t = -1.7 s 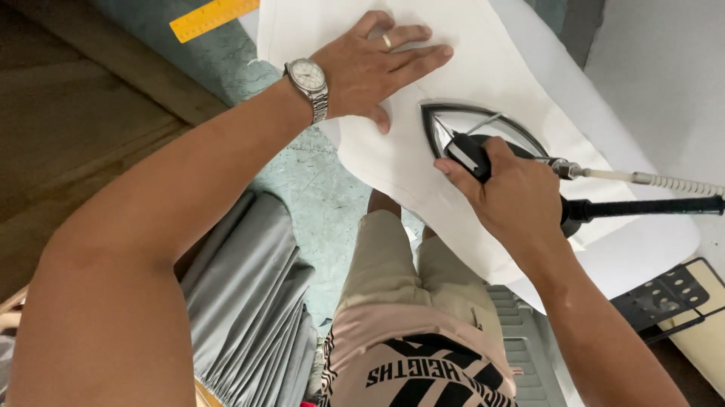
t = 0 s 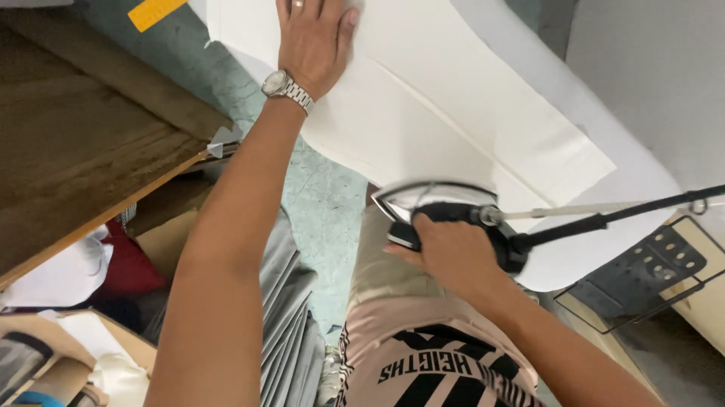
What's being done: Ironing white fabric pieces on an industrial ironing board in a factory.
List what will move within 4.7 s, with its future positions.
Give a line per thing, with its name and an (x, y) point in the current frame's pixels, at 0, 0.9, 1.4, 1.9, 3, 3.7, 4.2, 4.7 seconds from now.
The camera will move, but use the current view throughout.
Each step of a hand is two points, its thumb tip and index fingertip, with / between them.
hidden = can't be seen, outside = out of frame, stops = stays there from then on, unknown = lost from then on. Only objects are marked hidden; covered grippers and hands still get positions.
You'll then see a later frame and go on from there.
black and chrome steam iron: (447, 220) (453, 128) (404, 77) (510, 177) (601, 280) (584, 254) (563, 231) (575, 245)
left hand: (351, 9)/outside (339, 100)/(392, 21) (300, 2)/outside unknown
right hand: (386, 252)/(431, 238) (393, 138)/(447, 143) (329, 76)/(388, 79) (458, 182)/(501, 184) (558, 294)/(593, 294) (540, 263)/(570, 265) (515, 238)/(556, 247) (538, 259)/(571, 257)

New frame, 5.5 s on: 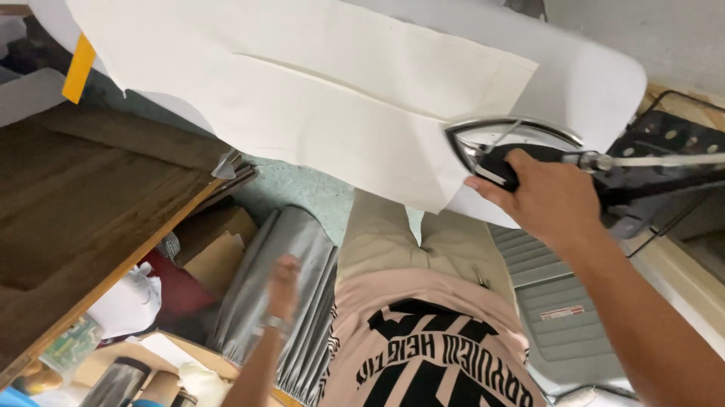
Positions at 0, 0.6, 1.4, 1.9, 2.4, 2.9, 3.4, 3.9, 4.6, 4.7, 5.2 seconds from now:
black and chrome steam iron: (521, 162) (657, 190) (654, 189) (656, 203) (555, 164) (528, 152) (497, 142) (471, 134) (421, 118) (404, 113) (355, 98)
left hand: (272, 265)/(280, 248) (342, 256)/(329, 239) (427, 153)/(462, 81) (460, 173)/(510, 102) (463, 178)/(519, 100) (429, 164)/(477, 94) (406, 158)/(436, 75) (389, 144)/(382, 65) (322, 101)/(313, 43) (302, 94)/(294, 37) (277, 103)/(258, 27)
right hand: (473, 188)/(521, 179) (690, 160)/(710, 166) (643, 204)/(681, 199) outside/(692, 202) (503, 193)/(558, 184) (471, 179)/(530, 170) (449, 172)/(505, 155) (429, 168)/(482, 151) (380, 153)/(430, 137) (361, 149)/(412, 135) (317, 136)/(363, 116)

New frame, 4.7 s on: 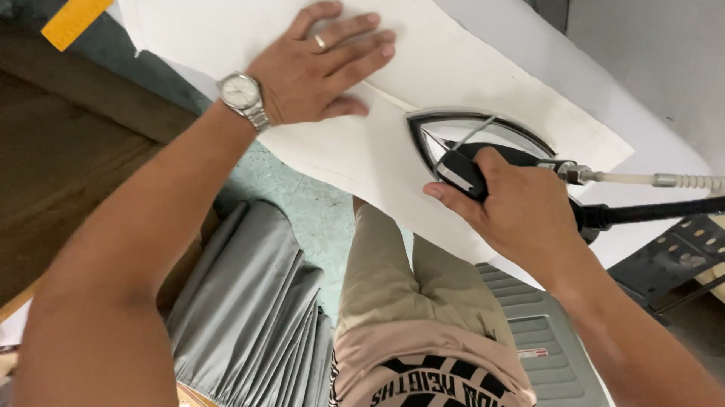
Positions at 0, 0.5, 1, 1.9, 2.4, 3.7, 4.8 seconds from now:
black and chrome steam iron: (489, 162) (444, 135) (409, 111) (318, 127) (427, 194) (359, 76) (581, 107)
left hand: (376, 113)/(394, 48) (333, 111)/(349, 21) (312, 123)/(344, 10) (208, 9)/outside (307, 59)/(312, 8) (245, 106)/(207, 47) outside
right hand: (432, 191)/(486, 185) (388, 166)/(443, 154) (349, 144)/(413, 136) (238, 164)/(307, 152) (388, 217)/(432, 207) (294, 103)/(364, 96) (590, 67)/(631, 114)

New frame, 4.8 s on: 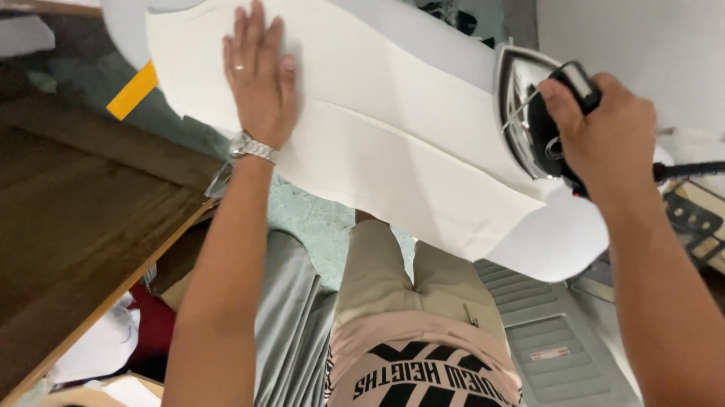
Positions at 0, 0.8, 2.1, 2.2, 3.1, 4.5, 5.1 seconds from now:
black and chrome steam iron: (544, 119) (587, 171) (545, 220) (542, 215) (498, 192) (393, 138) (355, 116)
left hand: (285, 56)/(275, 12) (311, 69)/(287, 26) (452, 204)/(510, 151) (454, 203)/(506, 150) (413, 172)/(427, 116) (317, 154)/(336, 73) (250, 84)/(239, 51)
right hand: (543, 88)/(585, 119) (578, 160)/(603, 169) (497, 238)/(542, 235) (494, 236)/(539, 232) (457, 215)/(501, 209) (346, 165)/(399, 160) (303, 134)/(358, 134)

